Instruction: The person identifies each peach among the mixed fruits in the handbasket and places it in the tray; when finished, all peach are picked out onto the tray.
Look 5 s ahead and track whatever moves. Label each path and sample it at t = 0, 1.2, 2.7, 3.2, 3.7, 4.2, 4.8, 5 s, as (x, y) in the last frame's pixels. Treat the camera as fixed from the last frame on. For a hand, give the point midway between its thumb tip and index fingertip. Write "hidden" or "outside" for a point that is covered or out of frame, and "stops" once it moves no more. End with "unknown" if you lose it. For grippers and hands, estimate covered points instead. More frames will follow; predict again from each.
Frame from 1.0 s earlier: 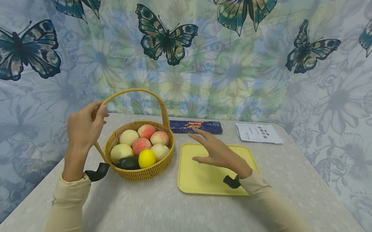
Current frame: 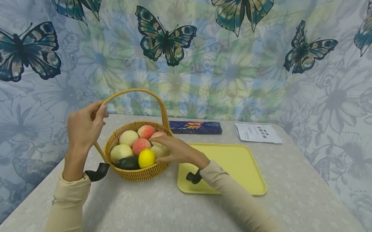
pink and cream peach: (159, 151) (156, 150) (160, 142) (164, 139) (170, 139) (179, 139) (190, 142) (192, 144)
right hand: (148, 151) (147, 155) (153, 142) (159, 138) (166, 138) (177, 137) (187, 141) (189, 143)

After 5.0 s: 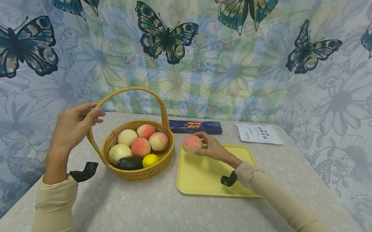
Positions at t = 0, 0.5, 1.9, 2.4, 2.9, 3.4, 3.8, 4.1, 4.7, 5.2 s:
pink and cream peach: (192, 144) (193, 147) (192, 149) (192, 150) (191, 149) (188, 151) stops
right hand: (189, 143) (190, 145) (190, 147) (189, 146) (189, 144) (187, 138) (179, 131) (169, 129) (158, 132) (151, 133)

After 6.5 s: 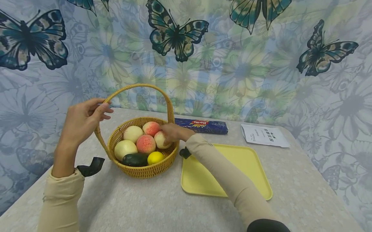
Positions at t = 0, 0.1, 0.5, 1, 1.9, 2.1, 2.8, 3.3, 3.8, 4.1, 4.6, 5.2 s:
pink and cream peach: (163, 140) (163, 140) (163, 139) (163, 140) (166, 138) (166, 138) (171, 135) (178, 136) (183, 138) (188, 138) (196, 139) (202, 139)
right hand: (155, 138) (156, 138) (156, 139) (155, 138) (158, 136) (158, 136) (163, 133) (171, 133) (177, 136) (182, 135) (191, 136) (197, 136)

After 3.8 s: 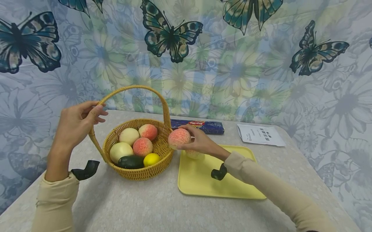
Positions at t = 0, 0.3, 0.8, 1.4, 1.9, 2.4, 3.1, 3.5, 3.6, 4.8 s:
pink and cream peach: (180, 139) (184, 138) (192, 139) (198, 139) (204, 139) (209, 138) (214, 140) (216, 142) (216, 143) (220, 148)
right hand: (173, 137) (179, 136) (187, 137) (193, 137) (198, 137) (203, 136) (208, 138) (210, 140) (211, 140) (214, 146)

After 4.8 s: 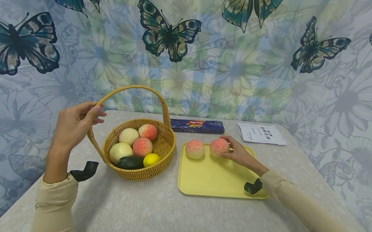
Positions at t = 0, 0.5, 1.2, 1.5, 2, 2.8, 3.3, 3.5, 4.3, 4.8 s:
right hand: (214, 146) (214, 148) (215, 148) (214, 148) (214, 147) (211, 139) (200, 134) (194, 133) (174, 132) (163, 132)

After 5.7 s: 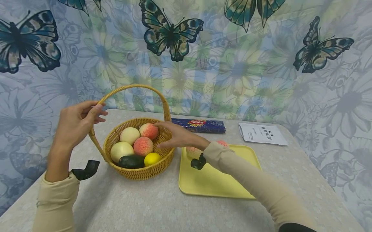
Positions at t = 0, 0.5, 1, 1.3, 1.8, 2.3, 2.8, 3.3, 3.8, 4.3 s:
right hand: (150, 135) (142, 137) (138, 137) (137, 137) (135, 137) (135, 142) (136, 146) stops

